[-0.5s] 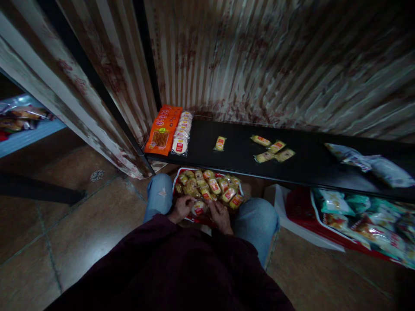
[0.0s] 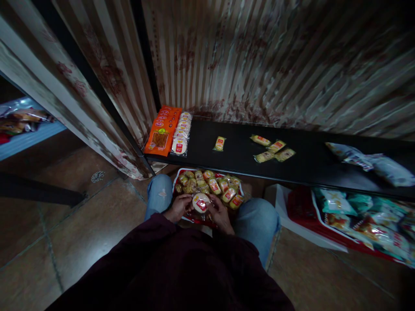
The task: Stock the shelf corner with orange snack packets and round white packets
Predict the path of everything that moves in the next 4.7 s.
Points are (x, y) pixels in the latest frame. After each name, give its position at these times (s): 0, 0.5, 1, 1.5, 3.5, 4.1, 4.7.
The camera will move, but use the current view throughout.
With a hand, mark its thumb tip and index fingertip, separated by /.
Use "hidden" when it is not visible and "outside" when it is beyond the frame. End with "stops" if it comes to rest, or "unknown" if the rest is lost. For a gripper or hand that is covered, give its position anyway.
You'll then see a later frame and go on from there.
round white rice cracker packet with red label: (201, 203) (206, 198) (206, 196) (206, 194) (204, 185) (206, 190) (210, 189)
left hand: (195, 196)/(194, 199) (200, 195)/(199, 191) (202, 192)/(201, 188) (202, 187)/(200, 184) (204, 186)/(202, 182) (205, 189)/(204, 186) (208, 190)/(209, 187)
right hand: (207, 202)/(208, 196) (211, 199)/(211, 197) (212, 198)/(214, 196) (210, 199)/(209, 191) (215, 197)/(215, 187) (213, 196)/(214, 188) (216, 196)/(215, 192)

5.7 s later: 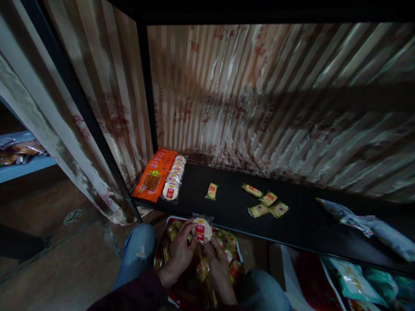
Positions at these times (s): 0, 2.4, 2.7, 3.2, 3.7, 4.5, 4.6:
round white rice cracker packet with red label: (202, 230) (195, 169) (194, 165) (193, 163) stops
left hand: (194, 239)/(199, 226) (194, 172)/(195, 171) (194, 169)/(194, 169) stops
right hand: (204, 239)/(201, 234) (197, 173)/(200, 171) (196, 171)/(199, 169) (196, 168)/(198, 165) (197, 167)/(199, 163) stops

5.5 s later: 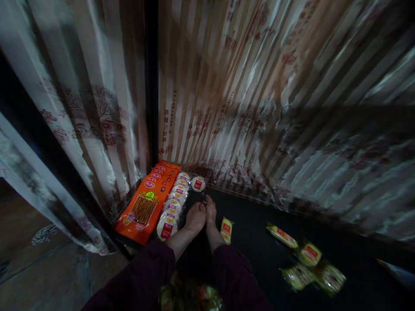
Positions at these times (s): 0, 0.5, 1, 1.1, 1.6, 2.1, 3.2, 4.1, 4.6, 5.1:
right hand: (206, 204)/(204, 197) (201, 236)/(195, 228) (196, 274)/(190, 256) (197, 284)/(191, 265) outside outside outside outside outside outside

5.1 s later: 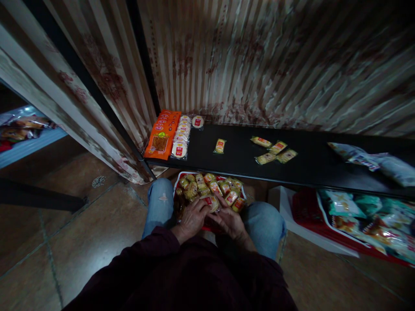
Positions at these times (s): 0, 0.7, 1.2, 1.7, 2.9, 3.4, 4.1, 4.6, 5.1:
round white rice cracker packet with red label: (211, 203) (210, 205) (208, 201) (208, 197) (205, 194) (203, 196) (204, 191) (208, 187) (206, 179)
left hand: (207, 212)/(211, 211) (203, 204)/(207, 200) (200, 203)/(201, 196) (199, 202)/(200, 195) (206, 201)/(204, 194) unknown
right hand: (221, 209)/(217, 190) (216, 203)/(214, 193) (216, 202)/(215, 195) (214, 204)/(214, 191) (210, 205)/(208, 196) (215, 202)/(212, 195) (206, 202)/(207, 192) (209, 194)/(208, 188) (211, 185)/(211, 180)

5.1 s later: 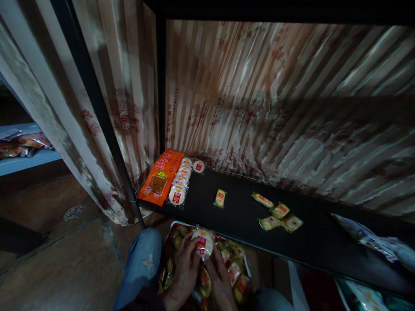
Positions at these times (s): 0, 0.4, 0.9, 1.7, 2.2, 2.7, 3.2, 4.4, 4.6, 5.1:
round white rice cracker packet with red label: (202, 243) (202, 226) (201, 215) (203, 199) (203, 191) (203, 184) (202, 177) (199, 171) stops
left hand: (197, 251)/(201, 240) (194, 235)/(199, 223) (192, 224)/(198, 213) (199, 210)/(200, 198) (200, 203)/(199, 191) (201, 195)/(198, 186) (203, 187)/(200, 181) (201, 180)/(199, 176) stops
right hand: (208, 256)/(207, 244) (210, 234)/(206, 227) (208, 223)/(208, 217) (208, 208)/(209, 207) (208, 200)/(208, 201) (208, 191)/(208, 192) (208, 184)/(208, 185) (205, 178)/(204, 178) (204, 178)/(204, 178) (205, 177)/(205, 175)

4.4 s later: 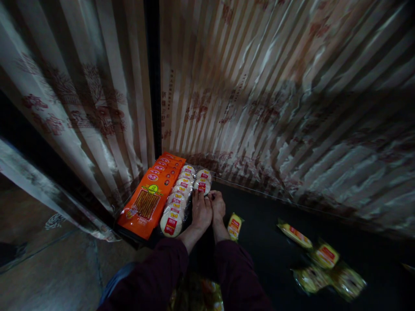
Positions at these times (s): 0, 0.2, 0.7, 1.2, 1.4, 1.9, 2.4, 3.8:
left hand: (205, 198)/(203, 191) (205, 198)/(203, 191) (206, 196)/(205, 189) (205, 195)/(204, 189) (205, 195)/(203, 189) (204, 195)/(203, 188) (207, 213)/(206, 206) (196, 296)/(207, 286)
right hand: (210, 194)/(209, 194) (210, 195)/(209, 194) (210, 193)/(211, 189) (208, 190)/(210, 186) (209, 185)/(212, 180) (207, 183)/(210, 178) (211, 203)/(212, 195) (206, 283)/(197, 265)

